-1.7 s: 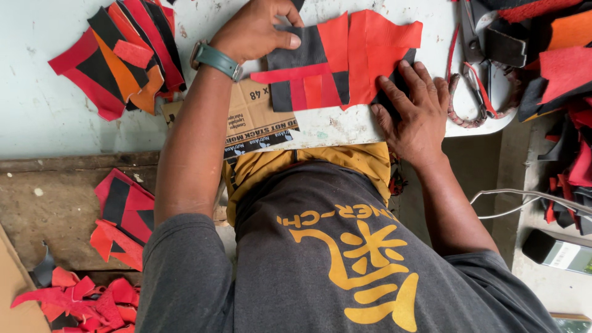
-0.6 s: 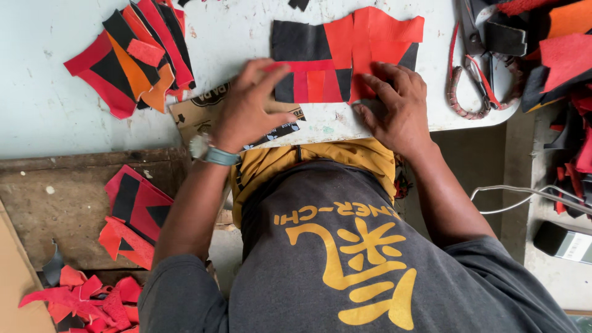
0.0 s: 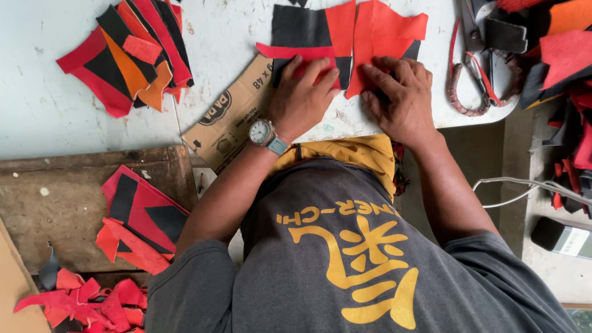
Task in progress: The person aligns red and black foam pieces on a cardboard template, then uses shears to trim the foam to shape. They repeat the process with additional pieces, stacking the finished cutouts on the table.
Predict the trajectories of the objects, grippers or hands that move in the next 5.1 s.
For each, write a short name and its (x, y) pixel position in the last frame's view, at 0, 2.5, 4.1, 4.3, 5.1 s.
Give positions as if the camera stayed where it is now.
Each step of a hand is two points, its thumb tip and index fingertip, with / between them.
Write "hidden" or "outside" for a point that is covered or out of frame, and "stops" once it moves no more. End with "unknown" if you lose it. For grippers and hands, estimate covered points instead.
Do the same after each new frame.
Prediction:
printed cardboard template: (233, 113) (233, 113) (358, 48) (347, 44) (326, 46)
black and red striped patchwork piece: (313, 48) (313, 52) hidden hidden (274, 25)
red patchwork piece with black triangle: (384, 46) (381, 57) (372, 7) stops
left hand: (334, 91)/(334, 73) (330, 100)/(327, 80) (370, 36)/(364, 12) outside (278, 48)/(281, 39)
right hand: (366, 96)/(366, 68) (393, 7)/(397, 11) (381, 98)/(392, 73) (382, 96)/(394, 75) (396, 98)/(412, 71)

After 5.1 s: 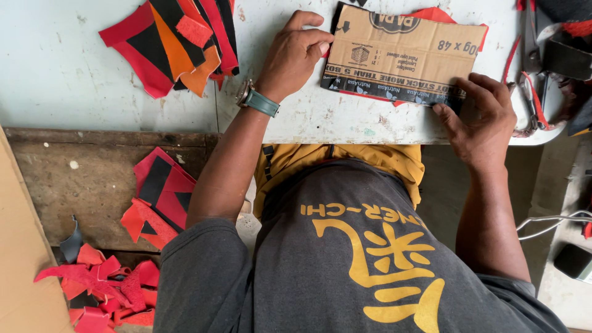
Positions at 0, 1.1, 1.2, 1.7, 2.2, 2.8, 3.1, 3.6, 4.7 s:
printed cardboard template: (402, 56) (390, 63) (393, 62) (395, 62) (396, 62) (391, 66) (389, 71) (392, 74) (391, 67)
left hand: (325, 45)/(329, 36) (330, 75)/(335, 42) (331, 78)/(334, 41) (336, 83)/(336, 37) (349, 86)/(387, 71) (404, 87)/(442, 65) (402, 94)/(437, 74) (392, 102)/(423, 72) (390, 98)/(424, 55)
right hand: (439, 111)/(461, 85) (445, 115)/(461, 80) (448, 108)/(460, 78) (452, 101)/(460, 79) (449, 110)/(455, 84) (480, 54)/(479, 44) (488, 42)/(505, 24) (455, 112)/(468, 87) (441, 127)/(472, 91)

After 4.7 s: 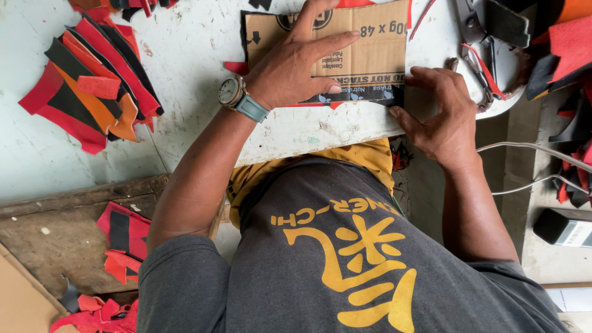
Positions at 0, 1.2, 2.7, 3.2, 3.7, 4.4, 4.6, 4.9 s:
printed cardboard template: (329, 57) (327, 75) (336, 50) (339, 49) (332, 47) stops
red patchwork piece with black triangle: (359, 4) (363, 11) (342, 104) stops
left hand: (336, 91)/(358, 39) (346, 102)/(361, 48) (226, 40)/(218, 22) (288, 74)/(280, 12) (281, 79)/(270, 15) (281, 79)/(271, 14) (280, 79)/(272, 13) (303, 76)/(331, 61)
right hand: (395, 112)/(418, 70) (418, 6)/outside (401, 105)/(436, 63) (404, 107)/(437, 66) (398, 108)/(430, 69) (398, 109)/(419, 74) (396, 109)/(395, 87) (394, 111)/(391, 87)

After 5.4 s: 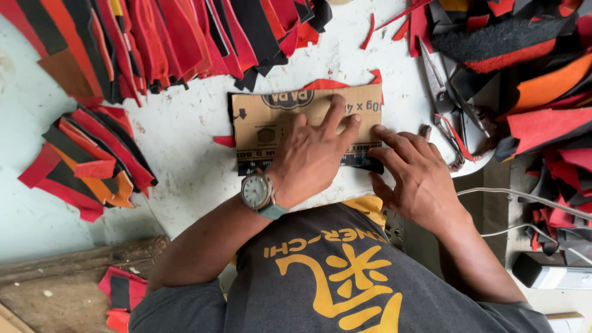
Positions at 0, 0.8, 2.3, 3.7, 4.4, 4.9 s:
printed cardboard template: (307, 122) (310, 126) (138, 157) stops
black and red striped patchwork piece: (228, 140) (228, 140) (228, 140) (256, 140) (286, 227) (286, 227)
red patchwork piece with black triangle: (327, 84) (327, 84) (348, 107) hidden (357, 96) (294, 66)
large shears with wrapped handles: (444, 104) (444, 104) (444, 104) (444, 104) (447, 94) (456, 113)
left hand: (330, 147)/(352, 116) (331, 152)/(353, 113) (276, 147)/(262, 106) (313, 136)/(316, 107) (340, 60)/(344, 49) (300, 120)/(299, 97)
right hand: (376, 177)/(373, 150) (380, 174)/(374, 141) (336, 163)/(315, 132) unknown

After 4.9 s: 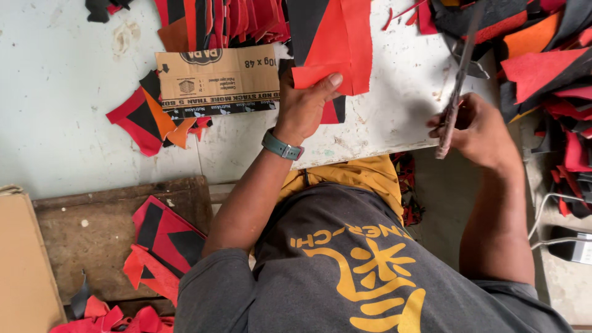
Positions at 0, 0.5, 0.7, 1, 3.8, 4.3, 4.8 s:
red patchwork piece with black triangle: (333, 44) (361, 65) (357, 54) (337, 45) hidden (349, 75) (349, 76)
large shears with wrapped handles: (461, 79) (445, 73) (452, 82) (409, 117) (379, 112) (386, 115) (385, 117)
left hand: (335, 79)/(335, 67) (344, 105)/(354, 53) (346, 82)/(356, 40) (328, 58)/(327, 11) unknown
right hand: (432, 126)/(444, 111) (385, 119)/(405, 103) (396, 122)/(411, 112) (393, 133)/(387, 143) (361, 124)/(362, 135) (362, 125)/(363, 126) (363, 124)/(363, 139)

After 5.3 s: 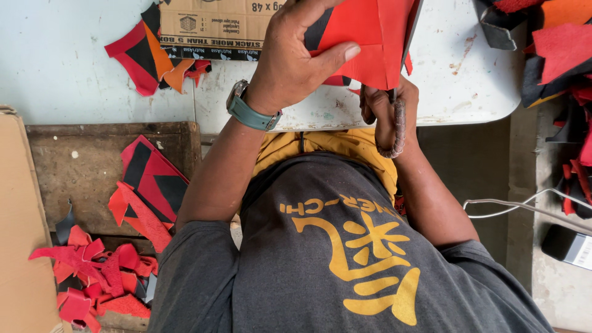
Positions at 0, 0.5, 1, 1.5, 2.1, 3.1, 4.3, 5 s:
black and red striped patchwork piece: (338, 81) (338, 81) (338, 81) (338, 81) (338, 81) (326, 55) (328, 11) (347, 9)
red patchwork piece with black triangle: (363, 32) (368, 39) (375, 50) (353, 44) (288, 28) (401, 51) stops
large shears with wrapped handles: (396, 85) (409, 68) (417, 70) (458, 49) (454, 48) (454, 47) (427, 81) (404, 74)
left hand: (355, 46)/outside (358, 62)/(362, 10) (369, 77)/(377, 24) (344, 66)/(346, 19) (273, 17)/outside (323, 81)/(286, 39) (316, 31)/(310, 11) (324, 18)/outside
right hand: (369, 80)/(367, 96) (374, 73)/(373, 72) (382, 72)/(380, 67) (438, 66)/(460, 66) (367, 83)/(390, 41) (450, 91)/(466, 62) (394, 101)/(398, 105) (377, 88)/(377, 88)

